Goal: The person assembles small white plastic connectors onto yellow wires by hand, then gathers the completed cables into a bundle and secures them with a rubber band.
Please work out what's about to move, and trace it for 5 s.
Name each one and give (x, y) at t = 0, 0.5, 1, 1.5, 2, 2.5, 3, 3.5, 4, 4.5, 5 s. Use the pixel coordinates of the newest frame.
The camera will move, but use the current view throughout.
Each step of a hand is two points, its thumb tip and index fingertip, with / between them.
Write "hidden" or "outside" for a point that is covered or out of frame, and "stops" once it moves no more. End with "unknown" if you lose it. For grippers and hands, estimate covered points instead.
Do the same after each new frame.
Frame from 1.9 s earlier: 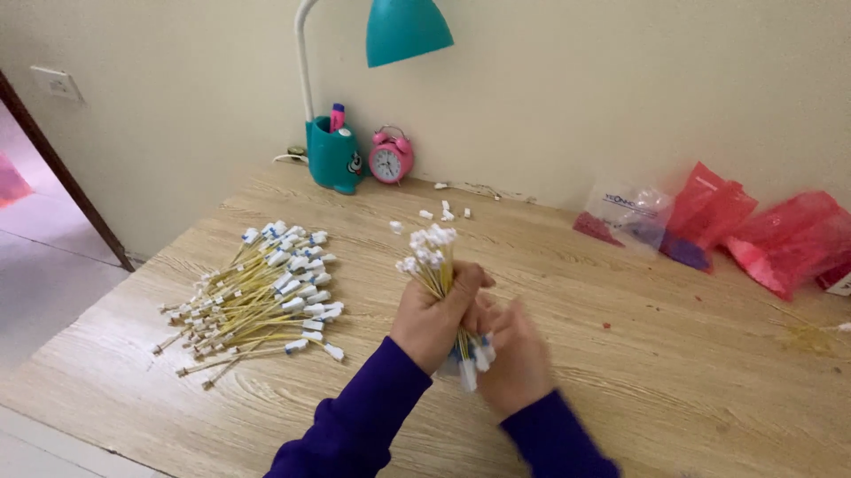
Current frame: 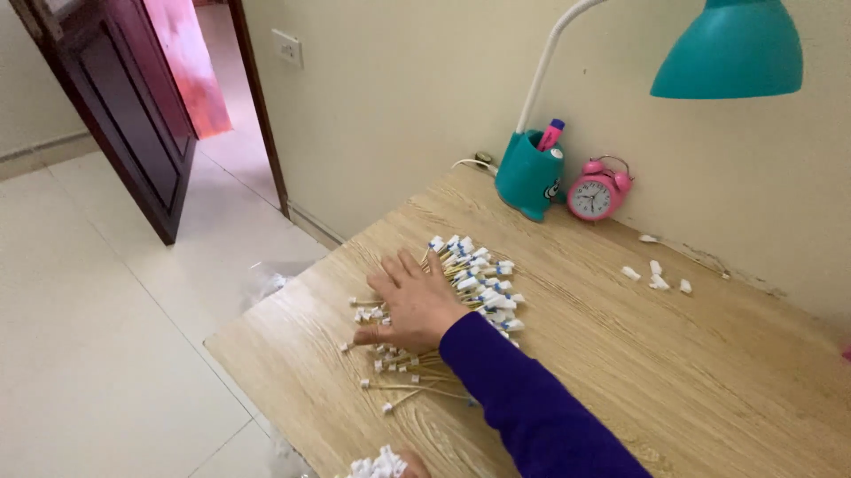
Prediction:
bundle of yellow wires with white connectors: hidden (405, 475) outside outside outside (527, 449) (630, 444) (606, 449) outside outside outside
loose pile of yellow wires with white connectors: (445, 312) (567, 338) (632, 360) (657, 368) stops
right hand: (355, 342)/(371, 281) (490, 332)/(500, 295) (475, 375)/(502, 355) (566, 354)/(569, 367) (529, 349)/(546, 367) (692, 332)/(651, 333) (663, 382)/(656, 397) (756, 473)/(648, 335) outside/(577, 364) (644, 439)/(628, 445) (730, 397)/(706, 384)

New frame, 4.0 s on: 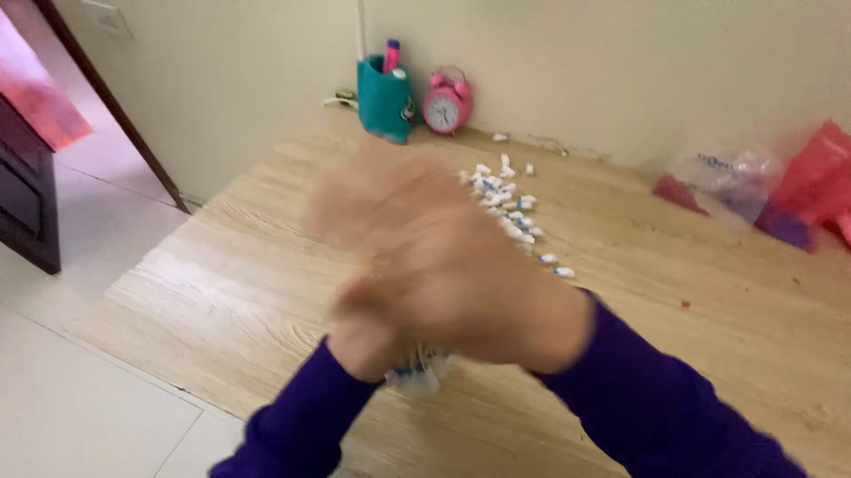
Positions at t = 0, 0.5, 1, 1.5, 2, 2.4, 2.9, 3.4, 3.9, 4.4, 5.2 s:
bundle of yellow wires with white connectors: (418, 361) (348, 336) (335, 359) (314, 363) (339, 361) (327, 366) (322, 360) (329, 338) (425, 277) (426, 300) (410, 303)
left hand: (434, 265)/(439, 289) (364, 265)/(357, 279) (350, 296)/(356, 292) (326, 305)/(336, 304) (349, 307)/(359, 304) (340, 309)/(351, 307) (336, 306)/(347, 303) (342, 277)/(360, 283) (445, 203)/(457, 211) (450, 248)/(452, 232) (439, 261)/(439, 231)
right hand: (356, 302)/(337, 221) (494, 295)/(484, 304) (519, 233)/(503, 229) (526, 279)/(528, 276) (516, 255)/(522, 261) (482, 265)/(504, 271) (455, 257)/(476, 254) (498, 195)/(500, 207) (482, 230)/(489, 244) (450, 232)/(430, 224) (442, 229)/(431, 239)

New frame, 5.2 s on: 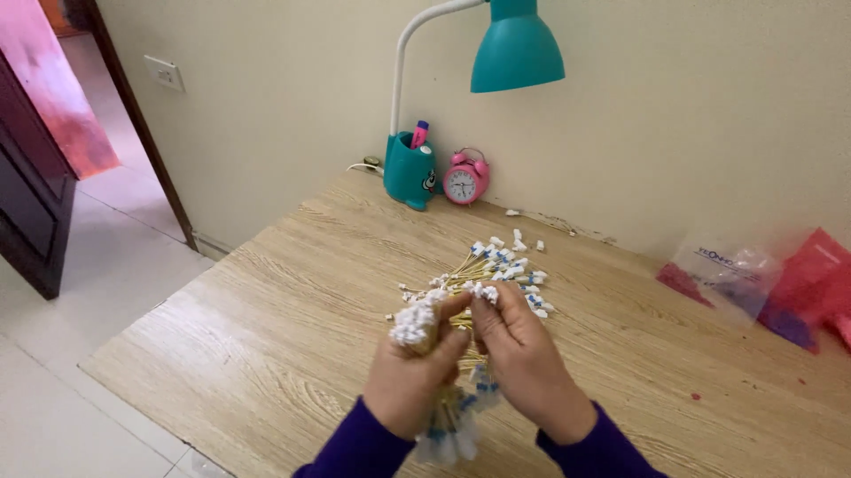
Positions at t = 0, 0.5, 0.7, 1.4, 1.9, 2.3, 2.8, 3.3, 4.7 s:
bundle of yellow wires with white connectors: (432, 372) (413, 376) (363, 372) (338, 388) (327, 388) (333, 391) (422, 363) (448, 373) (342, 417)
left hand: (463, 332)/(464, 302) (434, 350)/(432, 327) (359, 318)/(375, 328) (331, 323)/(346, 322) (320, 324)/(336, 322) (327, 326)/(343, 325) (451, 308)/(460, 318) (470, 313)/(489, 321) (340, 348)/(362, 357)
right hand: (471, 302)/(458, 310) (429, 346)/(419, 299) (488, 325)/(481, 305) (487, 332)/(496, 345) (454, 377)/(456, 326) (471, 350)/(482, 356) (524, 350)/(535, 360) (519, 348)/(510, 337) (436, 343)/(439, 327)

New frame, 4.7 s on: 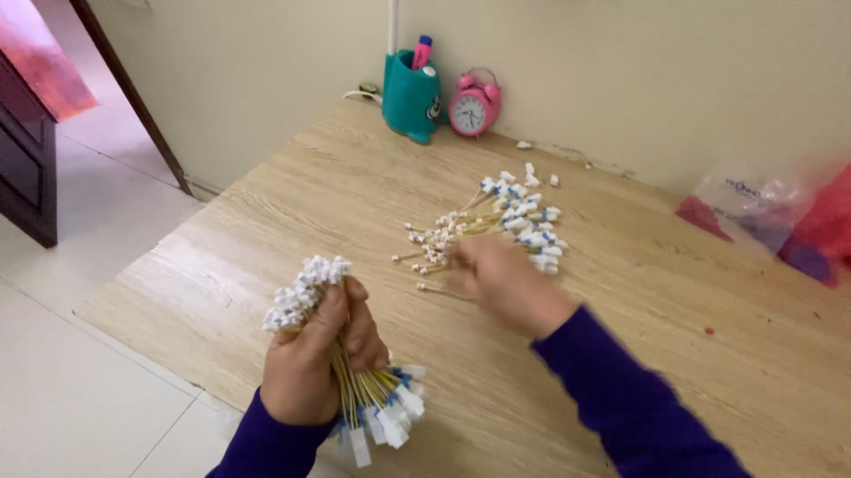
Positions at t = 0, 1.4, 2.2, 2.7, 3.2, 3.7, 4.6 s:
bundle of yellow wires with white connectors: (343, 358) (362, 349) (454, 302) (461, 312) (447, 320) (401, 353) (352, 297)
left hand: (337, 289)/(361, 298) (359, 291)/(383, 295) (468, 232)/(479, 251) (474, 243)/(492, 255) (468, 264)/(478, 258) (404, 307)/(412, 289) (354, 239)/(374, 240)
right hand: (440, 282)/(443, 265) (491, 262)/(501, 260) (500, 257)/(499, 290) (509, 285)/(516, 299) (539, 239)/(517, 240) (448, 266)/(430, 238) (521, 208)/(524, 221)

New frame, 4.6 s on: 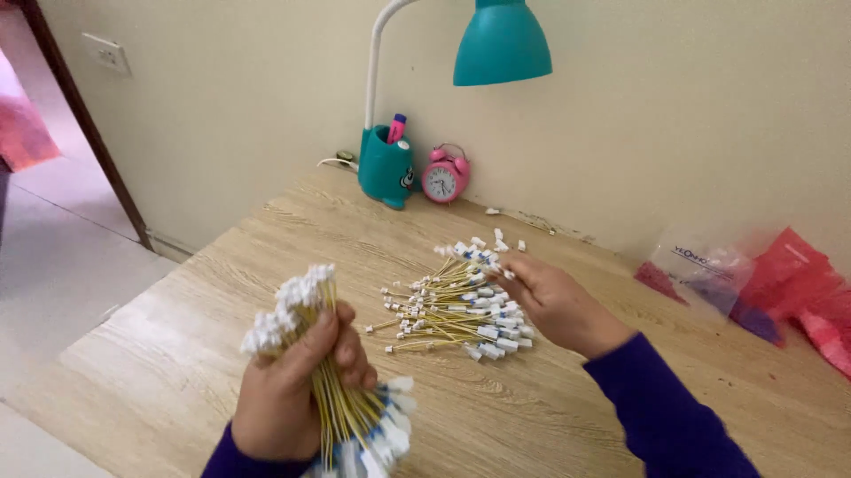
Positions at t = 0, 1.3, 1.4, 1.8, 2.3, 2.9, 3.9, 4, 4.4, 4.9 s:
bundle of yellow wires with white connectors: (328, 378) (419, 398) (433, 407) (457, 418) (444, 424) (370, 417) (369, 352) (372, 346) (460, 378) (422, 377)
left hand: (332, 316)/(353, 316) (448, 342)/(458, 342) (463, 355)/(475, 338) (497, 379)/(496, 352) (471, 374)/(478, 366) (369, 349)/(384, 358) (382, 282)/(392, 282) (389, 275)/(397, 277) (489, 319)/(494, 321) (465, 323)/(467, 322)
right hand: (496, 278)/(500, 290) (514, 337)/(506, 355) (511, 332)/(493, 344) (488, 352)/(464, 342) (492, 365)/(460, 296) (450, 338)/(450, 309) (522, 284)/(514, 299) (528, 289)/(524, 304) (532, 340)/(542, 357) (530, 360)/(548, 376)

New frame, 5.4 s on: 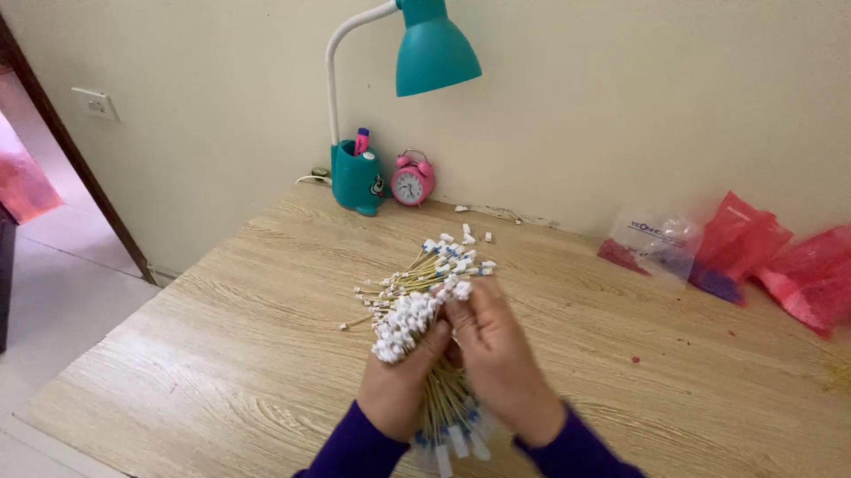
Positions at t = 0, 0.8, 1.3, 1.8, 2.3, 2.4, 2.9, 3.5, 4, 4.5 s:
bundle of yellow wires with white connectors: (432, 372) (386, 372) (367, 369) (315, 385) (327, 386) (330, 384) (336, 363) (383, 363) (420, 379) (415, 393)
left hand: (443, 324)/(447, 298) (378, 316)/(388, 312) (367, 312)/(388, 327) (296, 323)/(312, 329) (318, 328)/(337, 330) (322, 327)/(341, 329) (336, 304)/(352, 309) (405, 301)/(410, 314) (433, 331)/(444, 321) (434, 353)/(448, 351)
right hand: (455, 295)/(440, 301) (455, 350)/(429, 334) (439, 359)/(428, 331) (455, 325)/(451, 316) (429, 330)/(442, 330) (432, 325)/(444, 325) (470, 292)/(467, 307) (485, 330)/(486, 336) (459, 313)/(442, 313) (448, 317)/(434, 276)

